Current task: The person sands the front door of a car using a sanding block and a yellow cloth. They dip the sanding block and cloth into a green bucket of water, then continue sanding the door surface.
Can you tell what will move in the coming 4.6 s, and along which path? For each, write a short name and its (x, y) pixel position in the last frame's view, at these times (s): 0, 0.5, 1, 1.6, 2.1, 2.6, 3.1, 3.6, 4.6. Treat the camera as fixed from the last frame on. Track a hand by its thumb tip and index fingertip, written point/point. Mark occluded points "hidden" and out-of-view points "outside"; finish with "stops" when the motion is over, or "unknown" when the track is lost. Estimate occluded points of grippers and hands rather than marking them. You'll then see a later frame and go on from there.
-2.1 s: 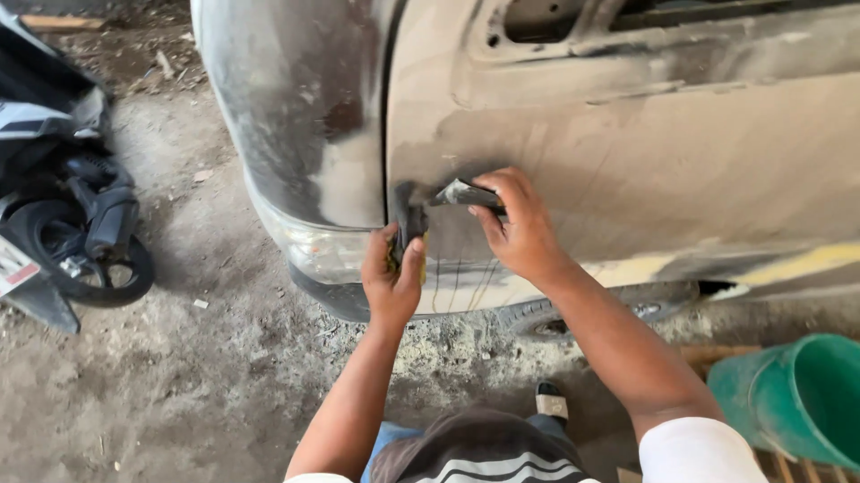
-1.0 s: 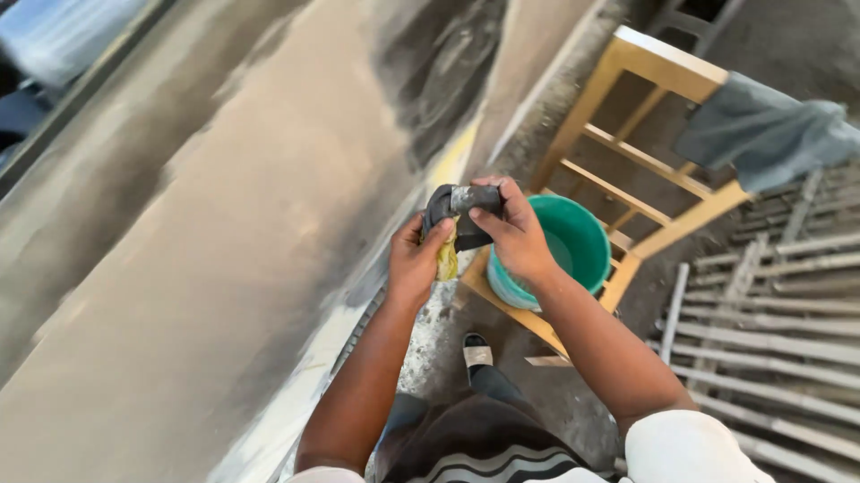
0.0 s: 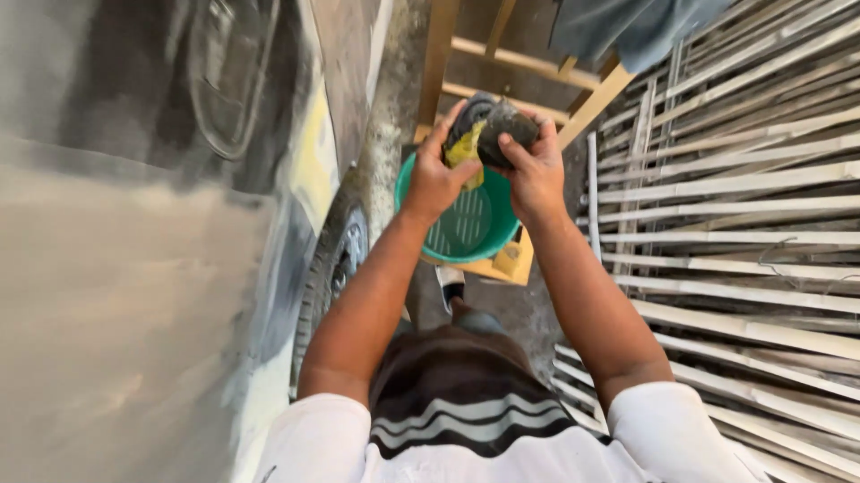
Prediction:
dark sanding block: (507, 134) (489, 151) (495, 177) (499, 201) (501, 219) (494, 213) (487, 205) (488, 214) (481, 210)
yellow and grey cloth: (466, 140) (460, 152) (473, 184) (485, 214) (491, 225) (496, 236) (506, 218) stops
left hand: (474, 158)/(459, 100) (459, 155)/(462, 120) (468, 187)/(454, 171) (480, 172)/(493, 179) (499, 199)/(476, 191) (496, 207)/(492, 205) (493, 209)/(494, 205) (480, 206)/(474, 206) (477, 202)/(471, 208)
right hand: (504, 136)/(518, 112) (488, 151)/(498, 125) (486, 195)/(492, 189) (510, 188)/(505, 185) (508, 207)/(507, 199) (513, 208)/(497, 201) (510, 207)/(519, 204) (507, 212)/(505, 209) (492, 214)/(506, 215)

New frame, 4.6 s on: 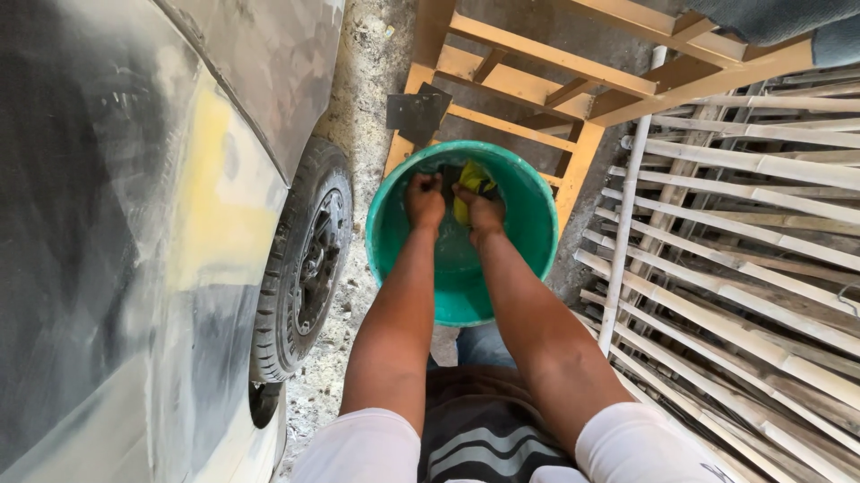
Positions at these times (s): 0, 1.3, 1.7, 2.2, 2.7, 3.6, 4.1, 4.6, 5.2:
dark sanding block: (445, 180) (441, 204) (438, 221) (434, 215) (426, 218) (406, 224) (402, 255) (444, 242) (441, 229)
yellow and grey cloth: (470, 189) (470, 204) (464, 216) (464, 213) (466, 197) (435, 244) (438, 245) (477, 257) (476, 248)
left hand: (438, 173)/(434, 180) (441, 211)/(437, 204) (441, 226)/(438, 213) (436, 217)/(431, 198) (440, 192)/(437, 191) (412, 226)/(403, 209) (414, 262)/(400, 244) (457, 252)/(439, 239) (438, 234)/(430, 220)
right hand: (455, 185)/(469, 180) (467, 194)/(470, 188) (460, 205)/(461, 203) (467, 212)/(469, 201) (461, 189)/(467, 175) (433, 228)/(432, 219) (437, 220)/(439, 214) (475, 249)/(485, 235) (465, 234)/(470, 222)

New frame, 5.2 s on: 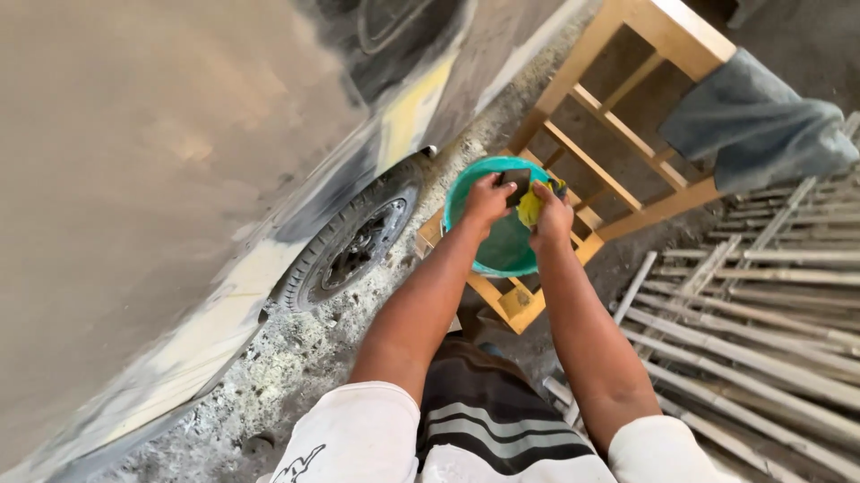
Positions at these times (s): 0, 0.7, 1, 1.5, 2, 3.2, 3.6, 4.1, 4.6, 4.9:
dark sanding block: (515, 185) (342, 194) (262, 255) (170, 338) (46, 434) outside outside outside outside outside
yellow and grey cloth: (536, 204) (372, 196) (299, 247) (200, 327) (128, 421) outside outside outside outside outside
left hand: (512, 183)/(509, 178) (341, 196)/(342, 186) (264, 259)/(267, 247) (181, 346)/(184, 334) (75, 447)/(38, 434) outside outside outside outside outside
right hand: (536, 184)/(542, 182) (361, 185)/(366, 171) (294, 246)/(293, 226) (192, 335)/(192, 310) (85, 393)/(75, 393) outside outside outside outside outside

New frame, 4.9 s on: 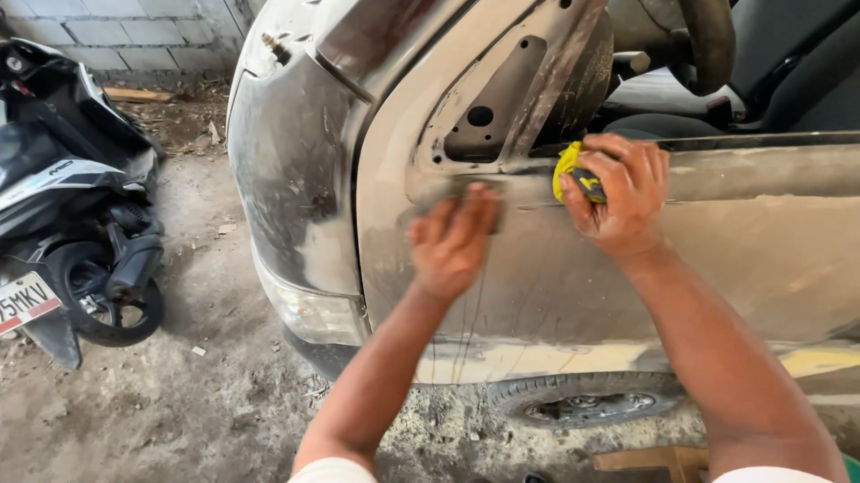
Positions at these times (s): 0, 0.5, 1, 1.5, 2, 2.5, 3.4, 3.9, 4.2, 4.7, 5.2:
dark sanding block: (476, 205) (515, 193) (458, 206) (480, 207) (522, 214) (451, 222) (493, 227) (490, 228) (502, 229) (441, 232) (503, 229)
left hand: (472, 219)/(485, 193) (498, 212)/(511, 183) (471, 227)/(484, 195) (485, 221)/(493, 193) (502, 229)/(516, 200) (464, 237)/(474, 210) (490, 235)/(496, 213) (485, 236)/(495, 214) (493, 234)/(497, 216) (460, 240)/(468, 219) (500, 234)/(504, 214)
right hand: (562, 178)/(583, 164) (561, 173)/(581, 159) (559, 171)/(579, 166) (556, 170)/(575, 165) (545, 185)/(565, 174) stops

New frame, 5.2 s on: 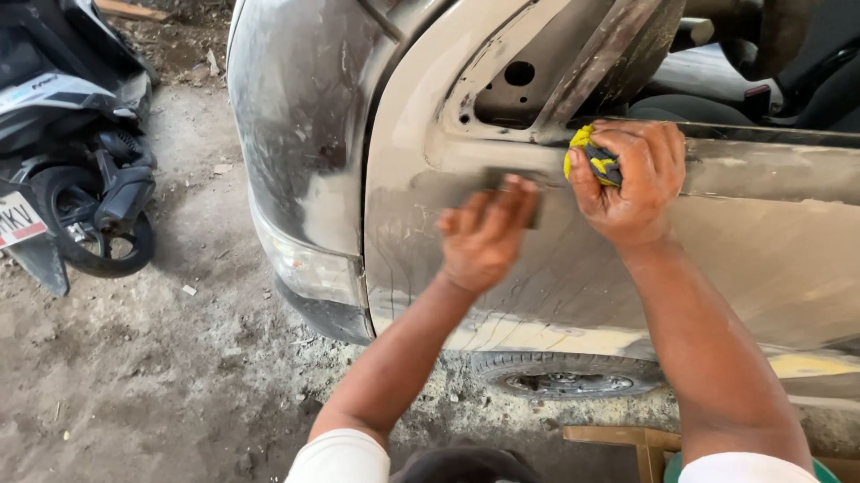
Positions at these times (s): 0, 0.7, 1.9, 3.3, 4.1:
dark sanding block: (512, 197) (487, 184) (399, 172) (442, 89) (427, 115)
yellow and grey cloth: (593, 157) (594, 156) (587, 153) (495, 162) (495, 158)
left hand: (508, 202)/(516, 181) (485, 197)/(502, 170) (408, 165)/(394, 158) (441, 106)/(423, 96) (438, 120)/(422, 109)
right hand: (573, 144)/(599, 139) (572, 147)/(596, 142) (564, 137)/(586, 138) (478, 146)/(495, 143) (474, 146)/(491, 140)

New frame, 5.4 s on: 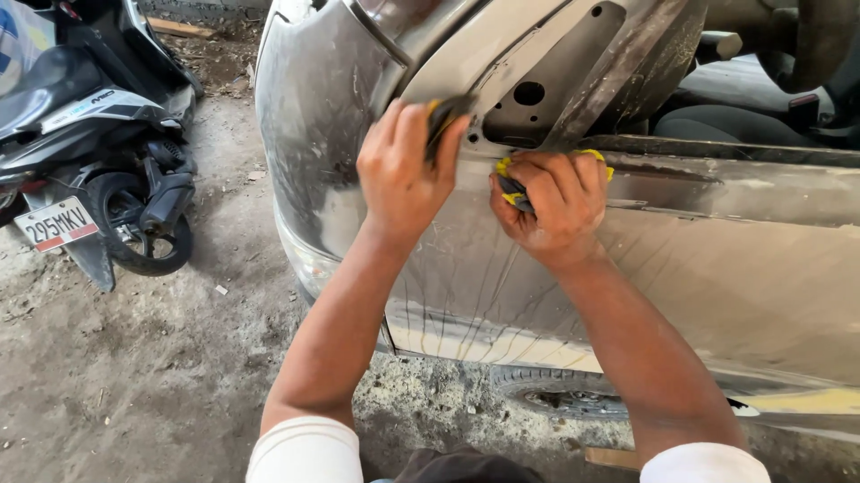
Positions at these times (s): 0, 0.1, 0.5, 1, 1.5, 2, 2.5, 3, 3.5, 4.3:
dark sanding block: (446, 123) (428, 160) (427, 168) (443, 139) (433, 161) (455, 124) (438, 153) (475, 94) (493, 80) (456, 118)
left hand: (460, 125)/(433, 127) (451, 142)/(422, 147) (451, 146)/(425, 153) (453, 140)/(428, 145) (455, 144)/(431, 147) (462, 124)/(435, 130) (457, 141)/(434, 138) (483, 99)/(459, 89) (496, 91)/(474, 76) (471, 111)/(452, 106)

